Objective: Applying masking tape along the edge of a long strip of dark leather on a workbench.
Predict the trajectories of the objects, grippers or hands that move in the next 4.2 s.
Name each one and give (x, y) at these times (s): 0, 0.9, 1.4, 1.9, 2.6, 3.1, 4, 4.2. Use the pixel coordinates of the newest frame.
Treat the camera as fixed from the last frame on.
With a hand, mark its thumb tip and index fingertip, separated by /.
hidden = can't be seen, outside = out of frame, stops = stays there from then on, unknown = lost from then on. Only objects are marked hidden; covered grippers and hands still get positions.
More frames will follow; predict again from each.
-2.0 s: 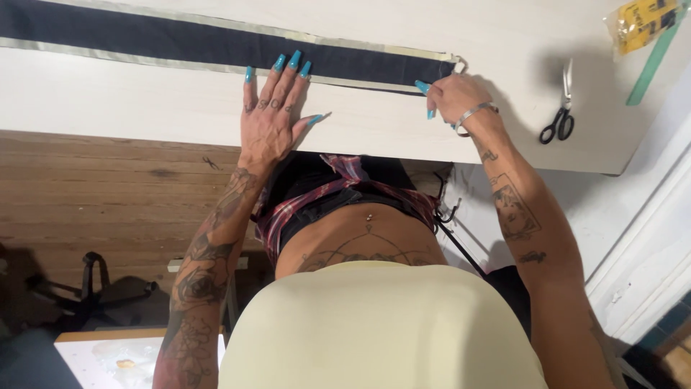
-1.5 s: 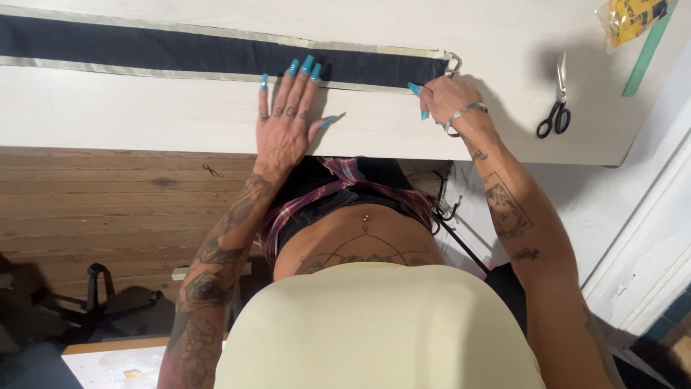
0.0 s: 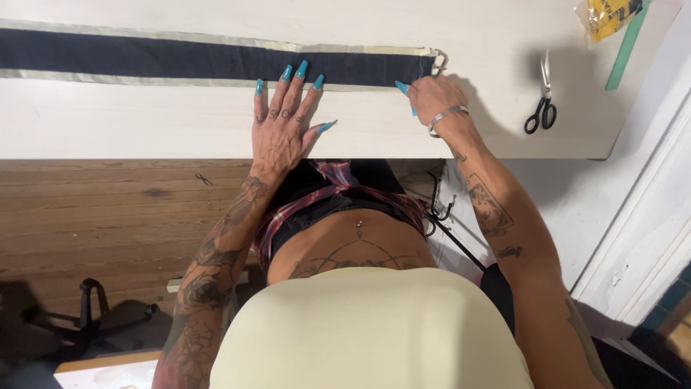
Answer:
roll of cream masking tape: (434, 129) (435, 128) (434, 132) (427, 132) (427, 129) (422, 134) (445, 122) (451, 119)
left hand: (331, 124)/(319, 82) (350, 124)/(339, 80) (352, 122)/(347, 82) (351, 125)/(340, 82) (378, 131)/(360, 85) (375, 129)/(365, 86) (393, 124)/(384, 83) (393, 124)/(384, 83)

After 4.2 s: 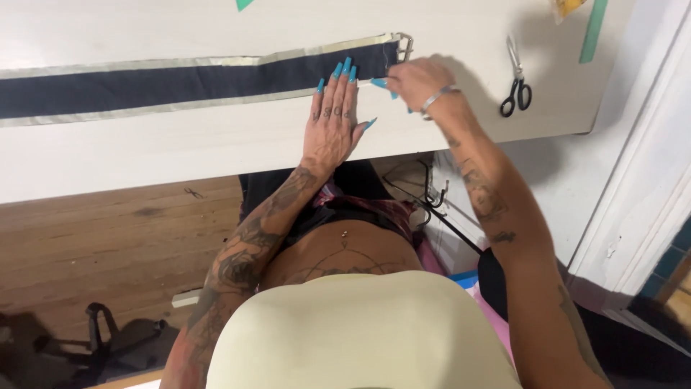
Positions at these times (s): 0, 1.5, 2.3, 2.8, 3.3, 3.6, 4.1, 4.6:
roll of cream masking tape: (425, 111) (438, 105) (435, 106) (432, 108) (431, 105) (426, 112) (463, 95) (512, 74)
left hand: (368, 122)/(353, 81) (371, 121)/(354, 82) (370, 121)/(355, 81) (378, 121)/(364, 76) (395, 116)/(388, 75) (401, 105)/(392, 71) (402, 99)/(395, 68) (405, 104)/(401, 72)
right hand: (379, 84)/(396, 99) (406, 78)/(409, 97) (412, 77)/(408, 98) (405, 78)/(408, 94) (406, 79)/(410, 86) (399, 84)/(405, 93) (402, 84)/(396, 88) (485, 92)/(475, 83)

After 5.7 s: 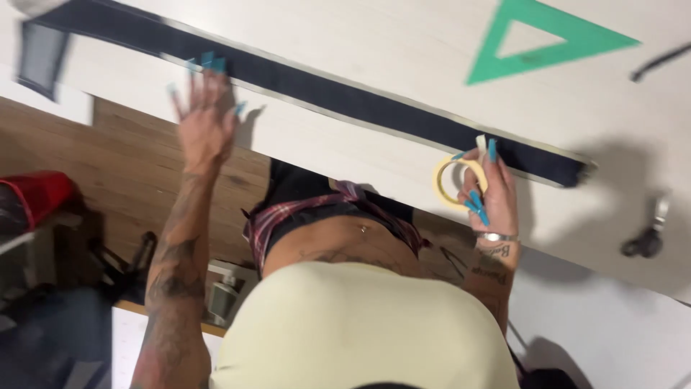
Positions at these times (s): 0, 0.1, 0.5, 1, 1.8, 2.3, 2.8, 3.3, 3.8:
roll of cream masking tape: (459, 182) (404, 178) (194, 149) (215, 157) (274, 122) hidden hidden hidden hidden
left hand: (242, 99)/(220, 61) (144, 87)/(113, 63) (134, 128)/(157, 103) (186, 133)/(186, 130) (72, 22)/(64, 20) outside (91, 6)/(91, 3) (90, 4)/outside (90, 0)/outside
right hand: (489, 151)/(465, 158) (420, 148)/(405, 153) (173, 157)/(184, 136) (200, 164)/(212, 139) (265, 106)/(266, 110) (249, 61)/(251, 76) (246, 45)/(253, 70) (247, 50)/(256, 71) (248, 44)/(253, 64)

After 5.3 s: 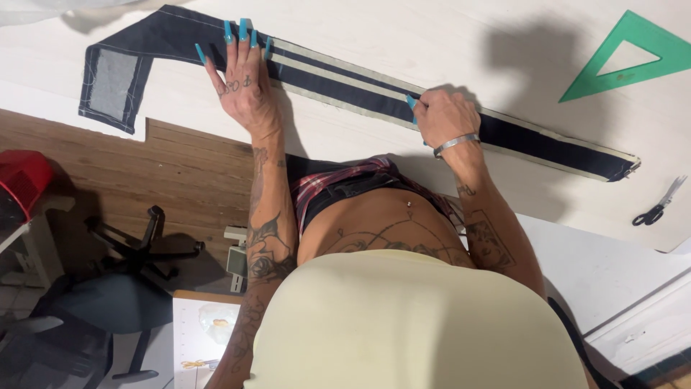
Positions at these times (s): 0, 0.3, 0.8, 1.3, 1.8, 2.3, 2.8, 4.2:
left hand: (262, 48)/(260, 44) (260, 50)/(260, 47) (261, 51)/(260, 48) (264, 52)/(259, 45) (261, 53)/(259, 46) (261, 53)/(259, 46) (265, 54)/(261, 47) (243, 54)/(241, 51)
right hand: (423, 100)/(421, 117) (423, 98)/(422, 117) (426, 103)/(422, 121) (424, 103)/(419, 119) (423, 102)/(420, 120) (422, 102)/(419, 120) (424, 104)/(420, 121) (440, 124)/(429, 115)

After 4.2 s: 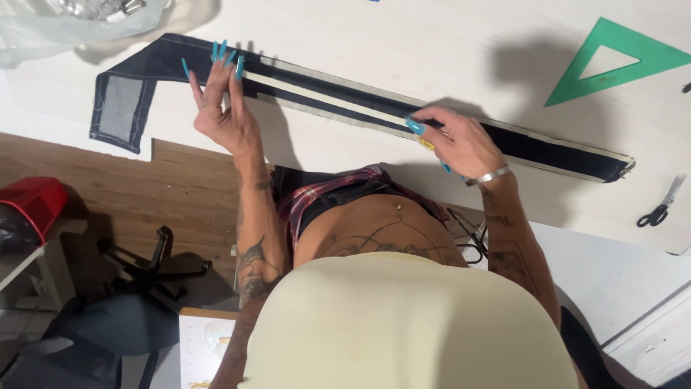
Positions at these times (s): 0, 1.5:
roll of cream masking tape: (428, 142) (543, 175)
left hand: (237, 72)/(235, 70) (331, 25)/(328, 34)
right hand: (423, 129)/(414, 122) (550, 178)/(552, 150)

